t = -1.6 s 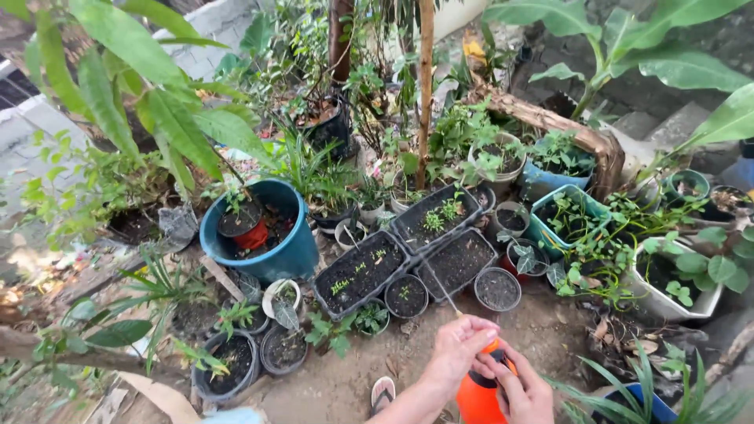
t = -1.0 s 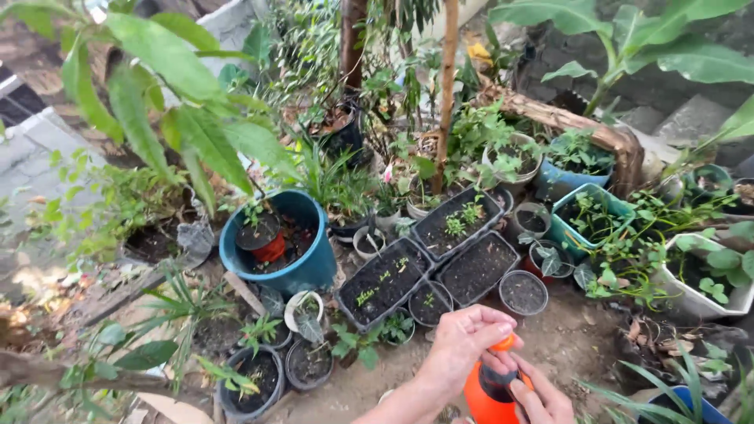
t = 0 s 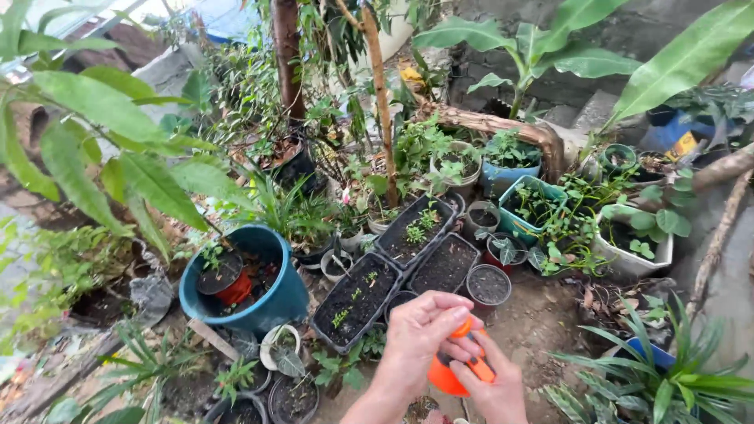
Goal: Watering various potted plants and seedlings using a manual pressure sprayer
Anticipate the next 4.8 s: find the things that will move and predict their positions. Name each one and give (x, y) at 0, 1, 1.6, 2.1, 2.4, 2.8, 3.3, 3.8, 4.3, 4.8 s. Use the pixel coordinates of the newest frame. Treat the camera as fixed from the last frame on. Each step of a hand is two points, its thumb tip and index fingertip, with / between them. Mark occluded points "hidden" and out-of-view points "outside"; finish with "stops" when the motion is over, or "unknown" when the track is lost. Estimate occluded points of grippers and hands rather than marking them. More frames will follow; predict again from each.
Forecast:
orange pressure sprayer: (455, 365) (447, 385) (433, 396) (406, 397) (403, 415) (391, 408) (406, 398) outside outside outside
left hand: (466, 313)/(470, 306) (447, 326)/(450, 326) (431, 333)/(437, 331) (404, 327)/(413, 325) (404, 352)/(413, 352) (393, 343)/(405, 343) (409, 328)/(418, 329) (482, 387)/(486, 385) (538, 419)/(543, 423) (508, 397)/(515, 389)
right hand: (457, 366)/(473, 332) (446, 372)/(450, 337) (430, 378)/(436, 345) (409, 395)/(418, 358) (402, 397)/(413, 364) (400, 405)/(417, 370) (414, 399)/(429, 363) outside/(484, 392) outside/(530, 423) outside/(507, 418)

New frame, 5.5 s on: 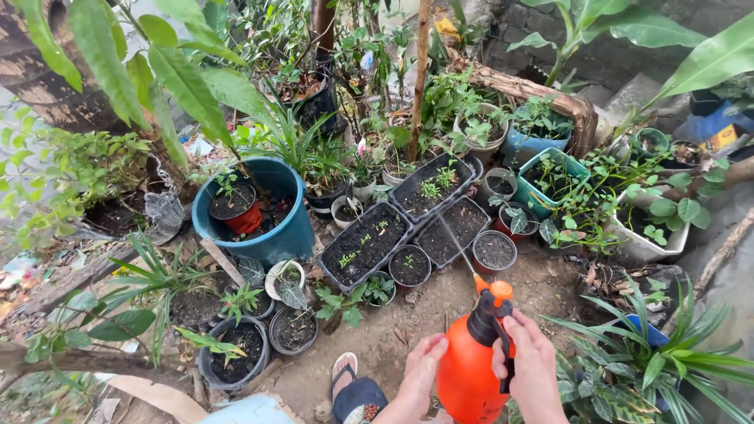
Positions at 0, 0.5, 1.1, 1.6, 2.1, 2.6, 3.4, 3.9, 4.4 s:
orange pressure sprayer: (474, 363) (397, 325) (349, 303) (349, 304) (360, 316) (408, 357) (457, 369) (461, 373) (450, 384)
left hand: (445, 343)/(447, 337) (372, 300)/(385, 308) (330, 278)/(344, 289) (327, 281)/(342, 289) (339, 297)/(352, 301) (385, 338)/(389, 341) (435, 341)/(438, 342) (436, 345)/(457, 360) (422, 358)/(452, 374)
right hand: (510, 319)/(504, 310) (430, 271)/(437, 273) (384, 252)/(391, 254) (386, 255)/(393, 261) (393, 271)/(400, 272) (439, 310)/(445, 310) (504, 327)/(505, 323) (513, 332)/(517, 328) (493, 333)/(493, 334)

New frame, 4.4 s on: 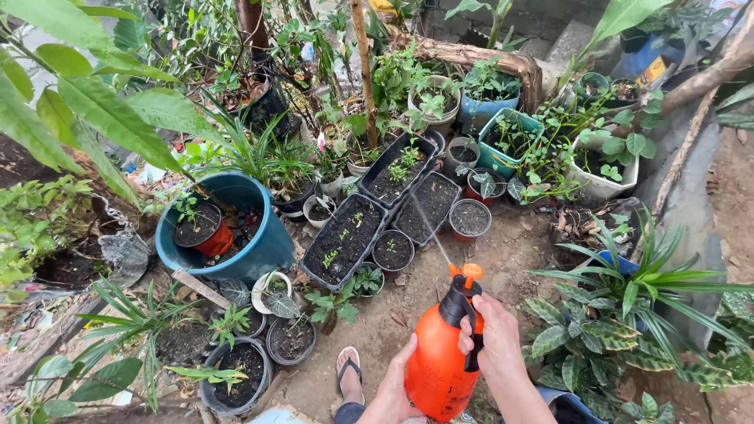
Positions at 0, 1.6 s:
orange pressure sprayer: (444, 355) (462, 342)
left hand: (413, 336)/(444, 344) (421, 327)/(451, 329)
right hand: (474, 297)/(474, 298) (507, 290)/(507, 293)

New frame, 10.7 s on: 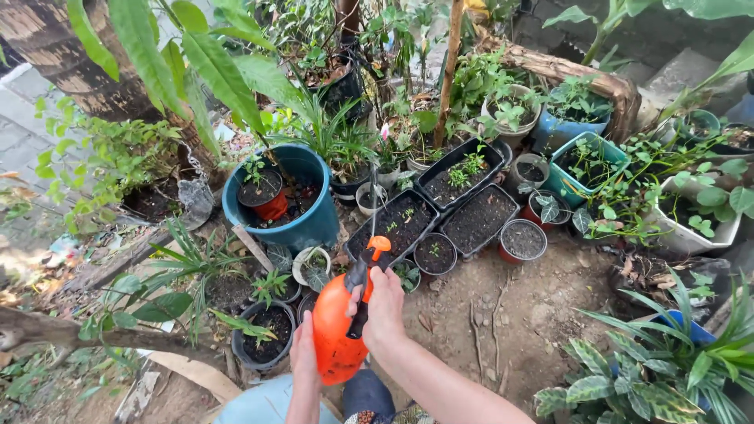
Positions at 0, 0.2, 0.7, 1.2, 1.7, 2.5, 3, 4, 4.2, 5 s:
orange pressure sprayer: (342, 323) (342, 312) (316, 274) (299, 259) (295, 255) (273, 263) (266, 265) (287, 248) (288, 248) (286, 240)
left hand: (306, 314)/(316, 321) (309, 301)/(319, 309) (287, 260)/(292, 274) (274, 248)/(280, 260) (275, 241)/(281, 255) (249, 253)/(255, 266) (245, 258)/(250, 270) (267, 240)/(274, 249) (269, 240)/(275, 249) (266, 233)/(273, 243)
right hand: (374, 270)/(368, 275) (381, 261)/(375, 266) (357, 236)/(345, 239) (340, 227)/(331, 229) (338, 225)/(331, 227) (313, 226)/(305, 227) (304, 226)/(297, 228) (326, 211)/(326, 215) (329, 213)/(323, 217) (324, 207)/(319, 209)

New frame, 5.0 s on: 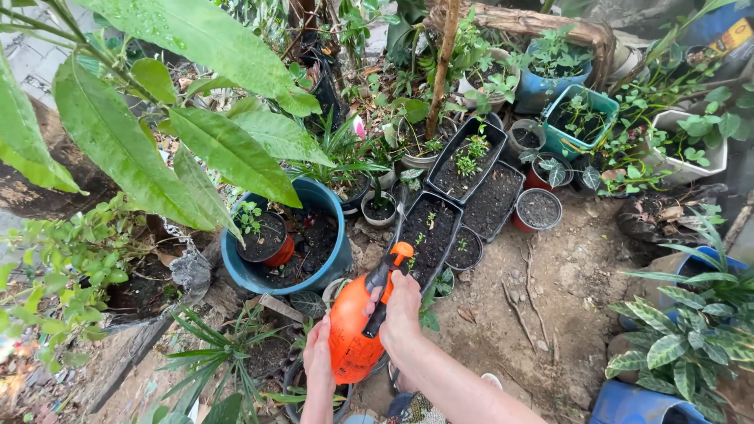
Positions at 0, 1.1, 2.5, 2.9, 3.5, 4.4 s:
orange pressure sprayer: (358, 323) (367, 348) (364, 338) (387, 323) (408, 316) (439, 316)
left hand: (325, 318)/(329, 321) (321, 360)/(342, 344) unknown
right hand: (398, 276)/(391, 279) (417, 291)/(410, 297) (407, 281)/(400, 282) (438, 269)/(427, 276) (463, 267)/(453, 265) (521, 267)/(519, 285)

